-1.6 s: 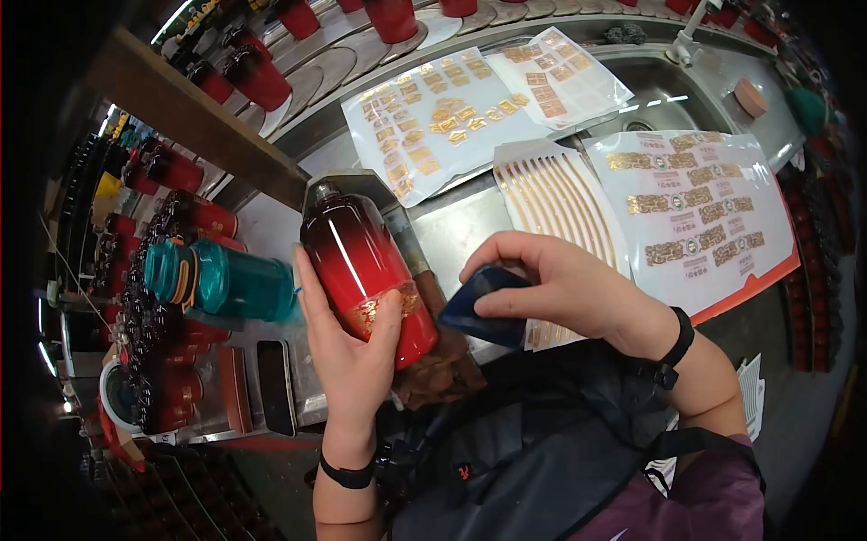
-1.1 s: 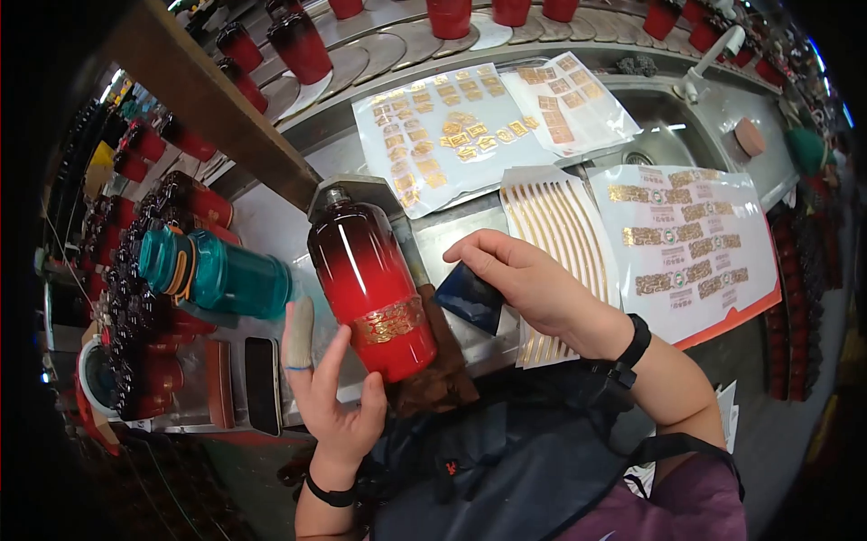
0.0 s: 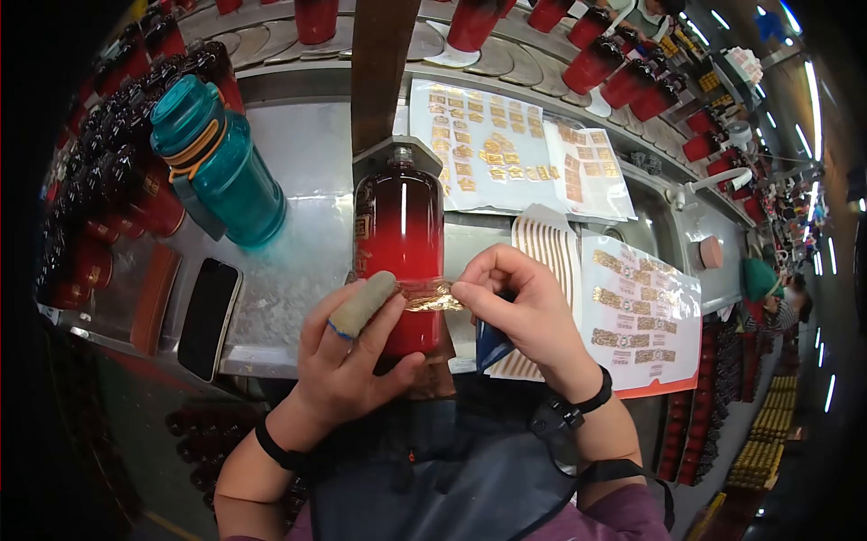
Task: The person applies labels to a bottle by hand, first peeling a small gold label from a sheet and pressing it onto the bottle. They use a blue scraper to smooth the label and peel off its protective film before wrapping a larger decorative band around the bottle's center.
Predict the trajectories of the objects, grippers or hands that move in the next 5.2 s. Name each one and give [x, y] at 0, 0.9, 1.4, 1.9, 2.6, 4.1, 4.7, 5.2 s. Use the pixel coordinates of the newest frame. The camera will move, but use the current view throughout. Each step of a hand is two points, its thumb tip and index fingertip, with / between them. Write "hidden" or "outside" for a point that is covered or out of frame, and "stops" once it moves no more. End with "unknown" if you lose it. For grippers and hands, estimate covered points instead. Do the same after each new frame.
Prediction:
blue scraper: [493, 338] [487, 298] [483, 290] [484, 288] [465, 279] [460, 342] [444, 309] [443, 297]
left hand: [413, 349]/[399, 299] [430, 350]/[408, 266] [423, 352]/[366, 244] [420, 356]/[359, 242] [419, 355]/[360, 244] [416, 339]/[388, 238] [423, 336]/[359, 231] [420, 339]/[356, 236]
right hand: [456, 293]/[462, 289] [493, 258]/[477, 259] [479, 291]/[478, 269] [481, 280]/[474, 267] [468, 281]/[462, 258] [479, 361]/[464, 343] [469, 333]/[454, 313] [469, 325]/[448, 303]

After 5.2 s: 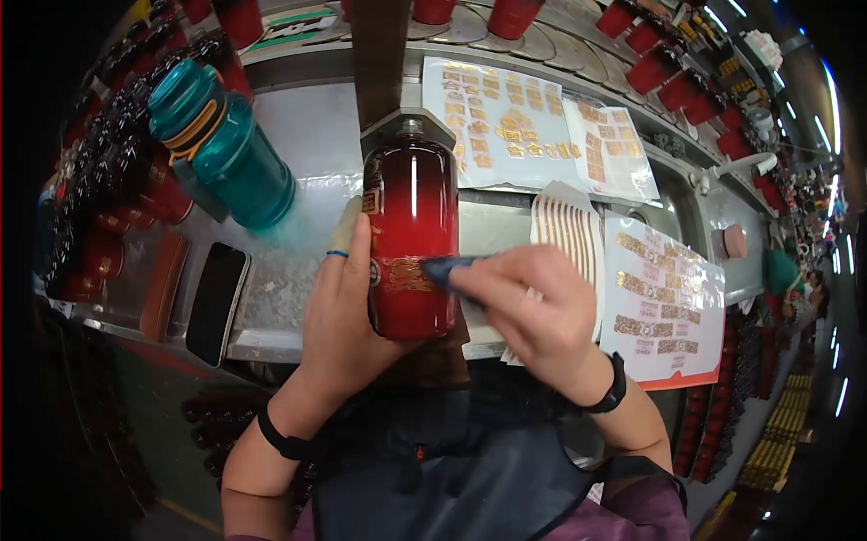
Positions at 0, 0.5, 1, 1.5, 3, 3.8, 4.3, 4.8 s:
red and black glass bottle: [412, 234] [407, 236] [407, 236] [405, 234] [408, 235] [392, 238] stops
blue scraper: [452, 276] [438, 295] [453, 290] [435, 284] [451, 297] [525, 306] [519, 296] [516, 301]
left hand: [430, 322]/[358, 211] [422, 326]/[374, 218] [428, 329]/[351, 217] [423, 324]/[352, 217] [425, 326]/[358, 222] [402, 332]/[345, 222] [420, 337]/[364, 226] [380, 279]/[368, 271]
right hand: [482, 307]/[458, 282] [479, 306]/[451, 283] [483, 325]/[449, 291] [471, 324]/[434, 286] [481, 330]/[445, 304] [522, 322]/[522, 288] [519, 292]/[525, 247] [515, 294]/[520, 254]

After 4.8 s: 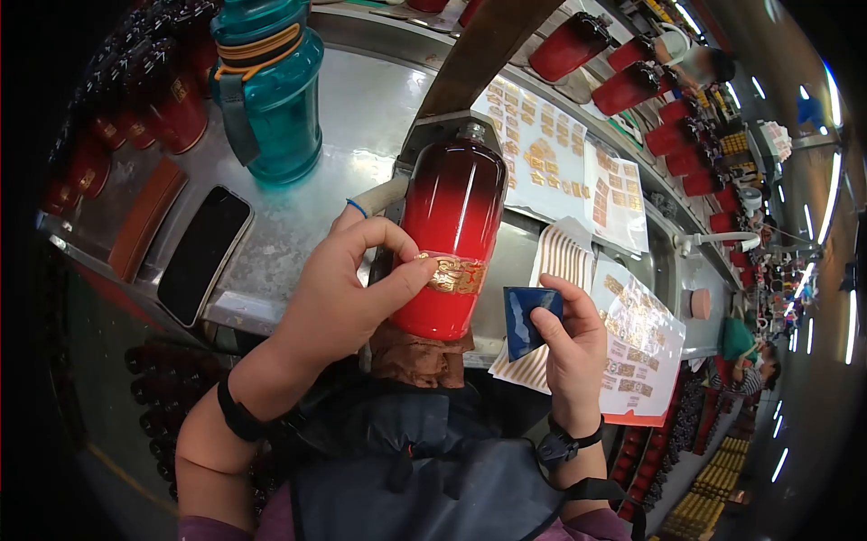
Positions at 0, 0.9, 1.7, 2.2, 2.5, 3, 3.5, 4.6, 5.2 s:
blue scraper: [531, 319] [519, 326] [501, 327] [497, 333] [499, 329] [499, 325] [498, 326] [496, 323] [518, 282]
left hand: [419, 273]/[408, 262] [445, 266]/[430, 207] [442, 265]/[432, 208] [450, 279]/[433, 207] [447, 265]/[434, 206] [431, 253]/[425, 210] unknown
right hand: [533, 313]/[542, 277] [525, 261]/[500, 255] [466, 276]/[490, 212] [461, 281]/[487, 211] [468, 270]/[487, 212] [469, 268]/[487, 211] [467, 270]/[489, 212] [466, 270]/[490, 215] [522, 281]/[537, 235]

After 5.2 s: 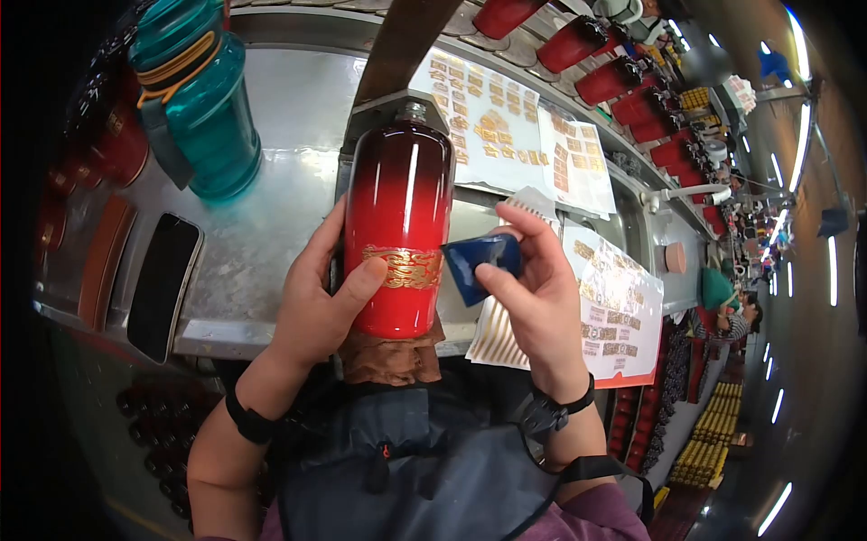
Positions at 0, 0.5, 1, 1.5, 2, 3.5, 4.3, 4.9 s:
red and black glass bottle: [398, 227] [398, 228] [399, 227] [425, 232] [440, 237] [432, 237] [439, 237] [440, 234]
blue scraper: [480, 265] [458, 289] [482, 291] [474, 353] [460, 332] [440, 344] stops
left hand: [382, 260]/[360, 195] [376, 255]/[367, 199] [378, 256]/[369, 202] [397, 317]/[388, 233] [397, 299]/[422, 265] [381, 294]/[418, 272] [396, 305]/[439, 280] [397, 314]/[441, 289]
right hand: [483, 264]/[493, 213] [468, 307]/[466, 290] [484, 310]/[487, 285] [466, 308]/[461, 291] [468, 319]/[457, 294] [452, 338]/[451, 315] [461, 330]/[444, 313] [455, 334]/[445, 319]

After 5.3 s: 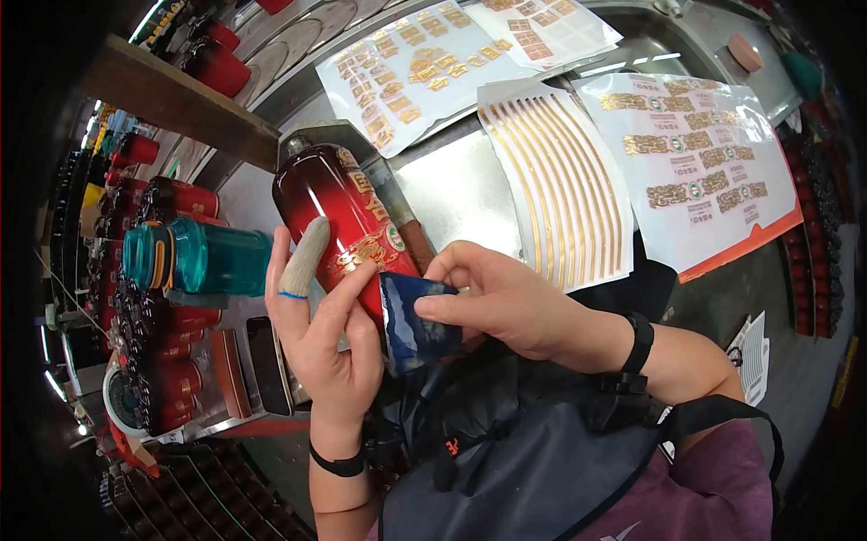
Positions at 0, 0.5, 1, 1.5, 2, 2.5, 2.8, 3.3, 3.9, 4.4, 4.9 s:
blue scraper: [417, 321] [418, 319] [424, 319] [422, 313] [416, 313] [441, 247] [395, 262] [387, 269] [437, 313] [416, 324] [417, 319]
left hand: [340, 305]/[365, 265] [351, 309]/[379, 269] [325, 311]/[343, 277] [334, 303]/[353, 273] [339, 303]/[361, 271] [355, 313]/[335, 270] [433, 328]/[309, 260] [426, 310]/[305, 262] [404, 323]/[319, 260] [370, 319]/[345, 262] [376, 318]/[378, 270]
right hand: [419, 304]/[423, 289] [418, 301]/[422, 283] [422, 302]/[427, 286] [421, 298]/[426, 277] [417, 300]/[421, 276] [437, 255]/[424, 208] [430, 267]/[394, 251] [432, 274]/[396, 261] [436, 307]/[442, 282] [407, 310]/[425, 298] [412, 306]/[427, 298]

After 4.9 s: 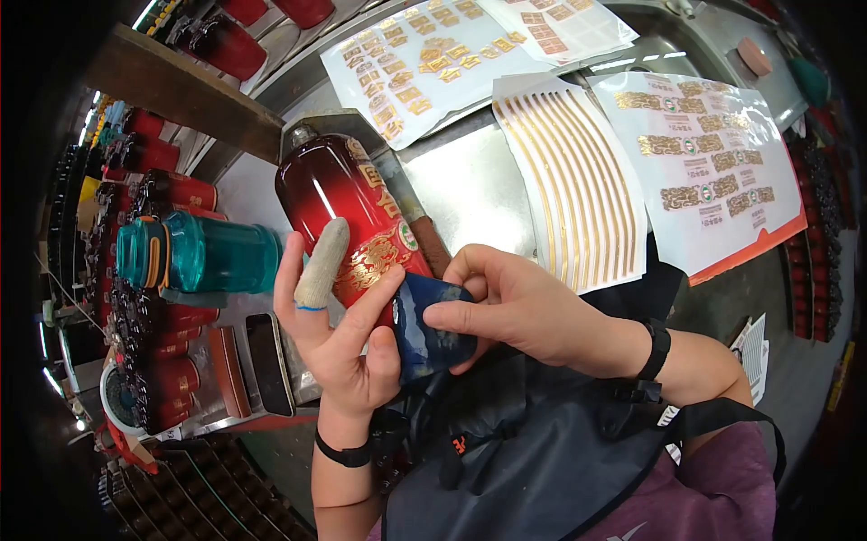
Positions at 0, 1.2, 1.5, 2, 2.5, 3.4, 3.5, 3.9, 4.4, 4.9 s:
red and black glass bottle: [349, 227] [349, 228] [356, 231] [351, 230] [350, 233] [349, 232] [349, 232] [349, 233] [342, 232] [333, 236]
blue scraper: [432, 323] [475, 318] [458, 230] [409, 260] [414, 273] [404, 268] [400, 282] [398, 270] [382, 286] [397, 334]
left hand: [391, 324]/[391, 271] [400, 320]/[386, 271] [408, 333]/[354, 273] [437, 322]/[302, 258] [442, 322]/[297, 255] [440, 323]/[297, 252] unknown
right hand: [428, 310]/[442, 300] [473, 308]/[470, 285] [470, 245]/[447, 212] [467, 273]/[408, 263] [462, 289]/[406, 279] [455, 299]/[397, 280] [454, 297]/[396, 276] [461, 275]/[389, 268] [431, 296]/[365, 285] [453, 331]/[367, 320]

